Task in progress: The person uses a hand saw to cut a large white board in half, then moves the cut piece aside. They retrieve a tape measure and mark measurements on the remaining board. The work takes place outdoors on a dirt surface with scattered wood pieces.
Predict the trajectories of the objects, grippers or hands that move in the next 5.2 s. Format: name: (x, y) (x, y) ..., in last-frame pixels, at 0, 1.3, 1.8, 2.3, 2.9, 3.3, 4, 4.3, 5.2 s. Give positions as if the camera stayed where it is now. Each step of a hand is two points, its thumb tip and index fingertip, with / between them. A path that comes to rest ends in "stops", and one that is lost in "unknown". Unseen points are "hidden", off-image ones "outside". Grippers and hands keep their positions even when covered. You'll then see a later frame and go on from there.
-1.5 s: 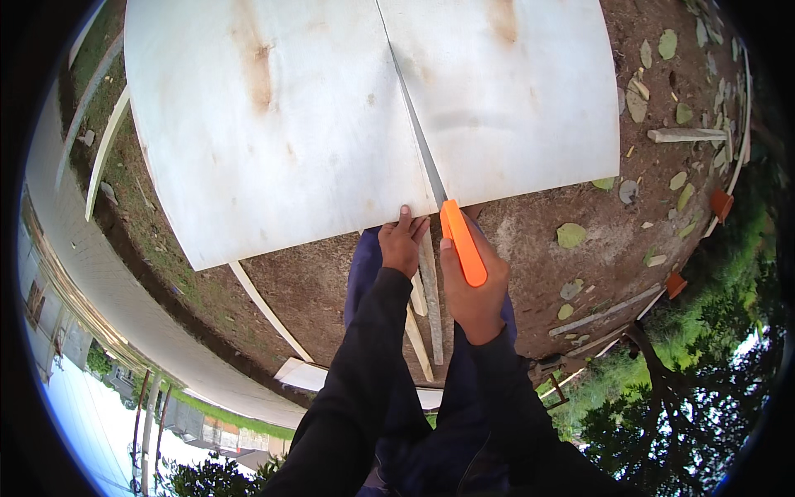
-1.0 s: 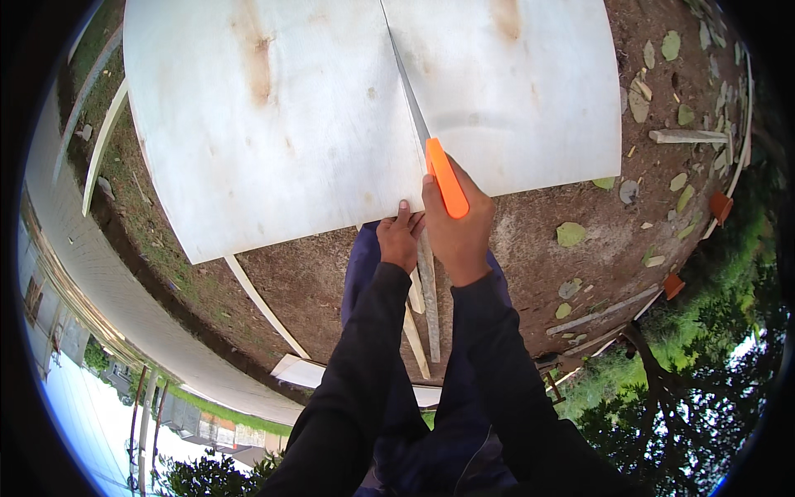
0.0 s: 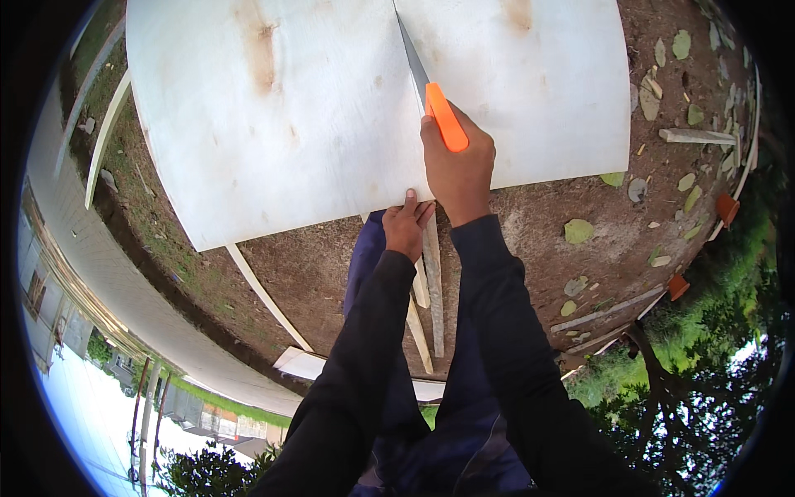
hand saw with orange handle: (430, 89) (432, 101) (438, 154) (444, 211) (450, 215) (450, 217) (461, 266) (447, 198) (460, 247)
wide white plywood board: (278, 112) (278, 119) (275, 123) (271, 127) (276, 126) (276, 128) (272, 128) (271, 122) (266, 113)
right hand: (433, 138)/(436, 129) (431, 160)/(437, 143) (439, 196)/(446, 174) (451, 247)/(462, 215) (454, 249)/(463, 218) (457, 253)/(466, 224) (467, 332)/(480, 297) (452, 264)/(469, 229) (462, 294)/(474, 260)

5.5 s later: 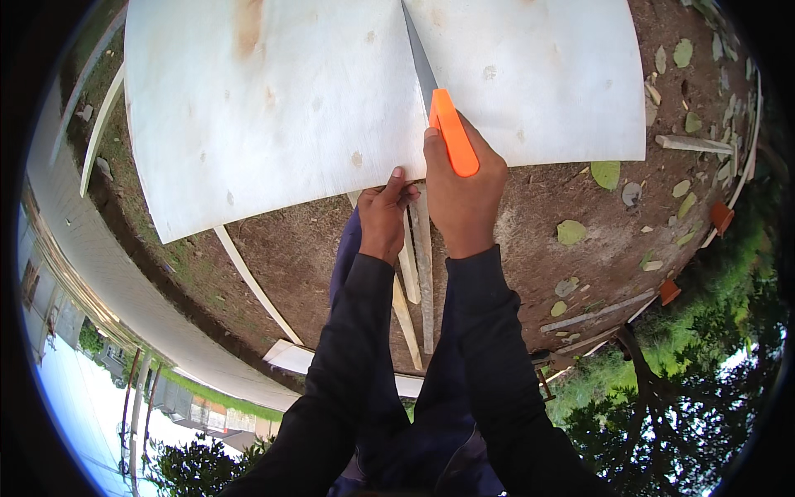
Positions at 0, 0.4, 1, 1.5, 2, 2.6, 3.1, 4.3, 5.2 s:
hand saw with orange handle: (436, 97) (431, 97) (451, 225) (467, 239) (456, 190) (444, 115) (458, 196) (452, 147) (459, 208)
left hand: (395, 172)/(404, 178) (395, 171)/(402, 176) (392, 171)/(400, 178) (393, 170)/(404, 178) (397, 165)/(407, 171) (396, 163)/(404, 168) (395, 161)/(404, 169) (392, 145)/(403, 159) (390, 147)/(400, 158)
right hand: (435, 184)/(449, 156) (432, 169)/(444, 138) (454, 253)/(466, 219) (463, 268)/(475, 234) (453, 228)/(465, 194) (445, 183)/(454, 154) (461, 251)/(471, 216) (451, 219)/(461, 189) (464, 268)/(475, 237)

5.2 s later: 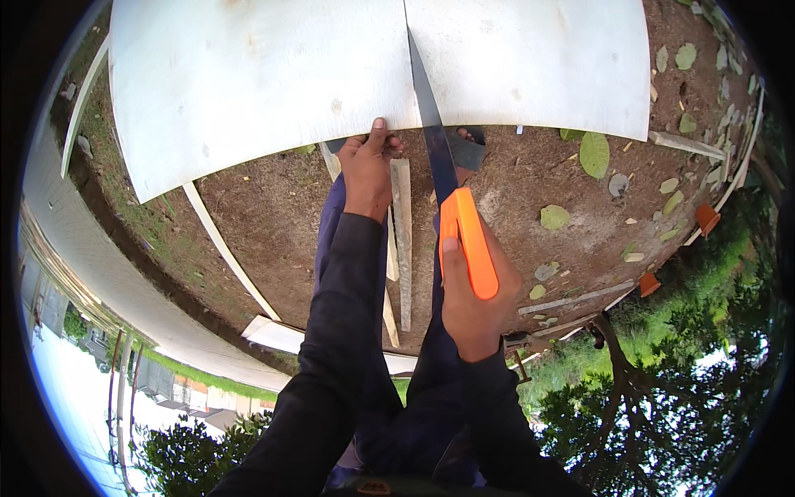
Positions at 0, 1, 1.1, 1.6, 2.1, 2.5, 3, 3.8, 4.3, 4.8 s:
hand saw with orange handle: (448, 186) (448, 274) (439, 204) (434, 123) (452, 290) (431, 185) (505, 268) (295, 11) stops
wide white plywood board: (258, 72) (254, 74) (257, 74) (261, 66) (254, 72) (250, 65) outside hidden hidden hidden
narrow white plywood piece: (537, 65) (537, 65) (537, 65) (537, 65) (537, 65) (537, 65) (537, 65) outside hidden hidden
left hand: (379, 119)/(388, 130) (376, 116)/(382, 122) (380, 115)/(385, 121) (379, 113)/(384, 116) (373, 113)/(380, 120) (367, 121)/(374, 127) (345, 122)/(351, 126) (432, 232)/(437, 231) (440, 238)/(443, 221) unknown
right hand: (451, 251)/(464, 219) (450, 326)/(464, 290) (439, 252)/(452, 219) (429, 181)/(446, 151) (459, 377)/(474, 340) (428, 227)/(444, 200) (483, 329)/(508, 296) (481, 102)/(474, 107) (740, 126)/(715, 99) unknown

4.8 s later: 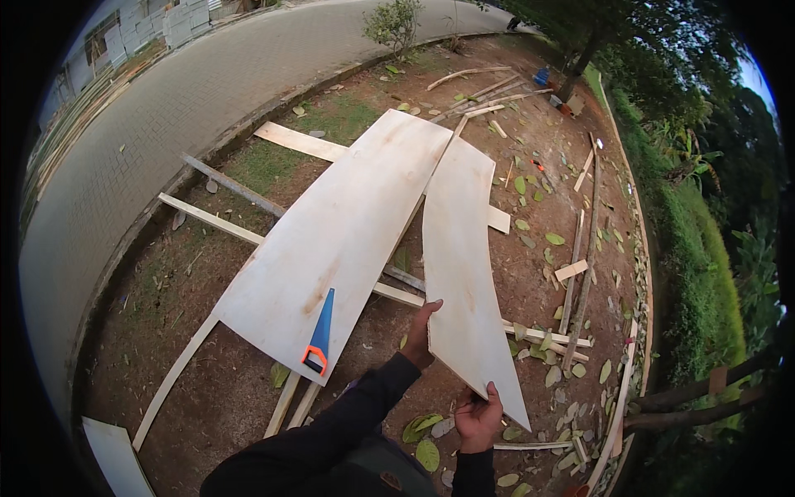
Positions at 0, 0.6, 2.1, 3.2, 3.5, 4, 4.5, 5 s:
narrow white plywood piece: (460, 267) (508, 271) (531, 273) (539, 242) (533, 242) (519, 265) (561, 265) (559, 278)
left hand: (441, 306)/(452, 299) (525, 401)/(510, 358) (478, 398)/(472, 398) (503, 214)/(499, 216) (495, 207)/(486, 214) (468, 203)/(464, 205) (499, 338)/(519, 353) (499, 352)/(505, 361)
right hand: (492, 386)/(487, 377) (486, 440)/(478, 433) (478, 421)/(479, 425) (476, 428)/(479, 424) (478, 423)/(481, 420) (485, 409)/(488, 408) (500, 400)/(501, 403) (492, 397)/(493, 402)

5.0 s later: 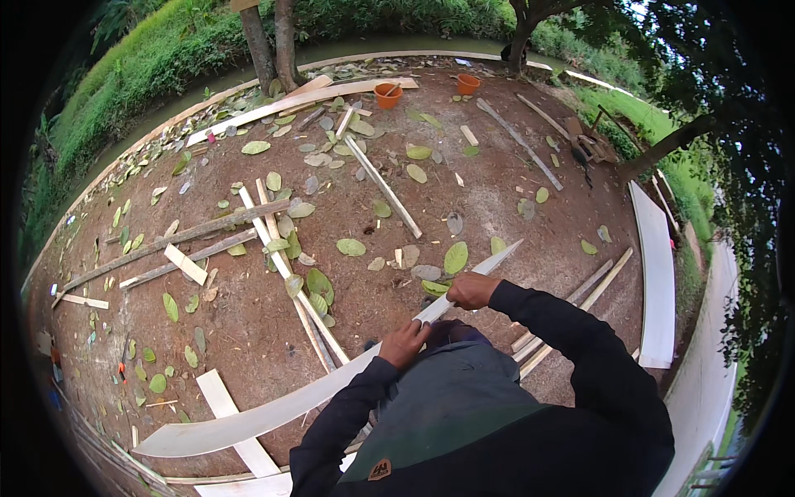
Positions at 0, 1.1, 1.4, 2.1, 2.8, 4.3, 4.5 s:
narrow white plywood piece: (342, 379) (358, 358) (349, 367) (353, 380) (344, 378) (478, 276) (484, 249)
left hand: (422, 340)/(427, 329) (302, 367)/(288, 368) (304, 387)/(288, 383) (321, 409)/(321, 404) (280, 435)/(288, 437) (398, 335)/(396, 332) (424, 306)/(417, 303)
right hand: (459, 305)/(460, 299) (457, 315)/(460, 309) (459, 314)/(462, 310) (466, 324)/(464, 320) (469, 323)/(467, 320) (562, 215)/(563, 213) (566, 187)/(567, 183)

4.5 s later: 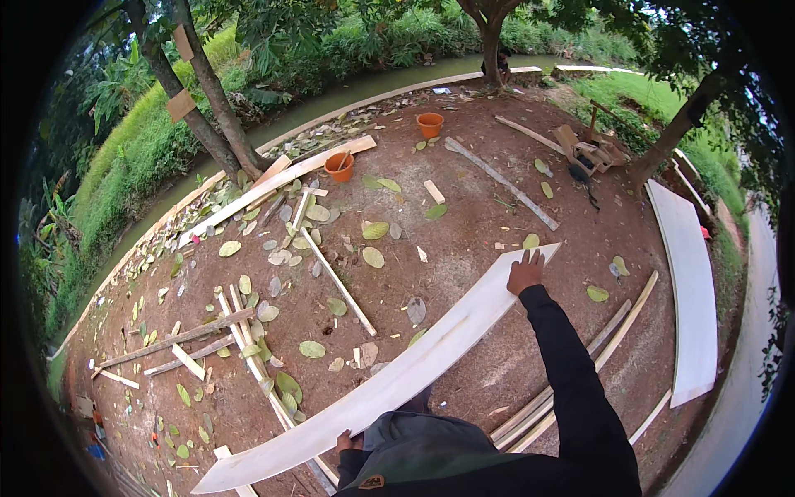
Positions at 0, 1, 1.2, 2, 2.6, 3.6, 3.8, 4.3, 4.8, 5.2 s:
narrow white plywood piece: (397, 379) (500, 249) (507, 238) (448, 256) (410, 214) (370, 191) (365, 188) (403, 198) (405, 192) (392, 209)
left hand: (349, 428)/(348, 421) (441, 301)/(433, 305) (451, 291)/(447, 294) (463, 262)/(461, 268) (428, 211)/(426, 219) (391, 187)/(390, 193) (384, 190)/(383, 194) (400, 195)/(400, 201) (404, 203)/(401, 207) (406, 212)/(406, 217)
right hand: (516, 275)/(521, 265) (584, 164)/(588, 163) (593, 172)/(598, 173) (597, 189)/(600, 191) (576, 168)/(581, 170) (544, 147)/(550, 149) (536, 140)/(542, 143) (562, 147)/(568, 145) (552, 136)/(560, 135) (560, 132)/(564, 132)

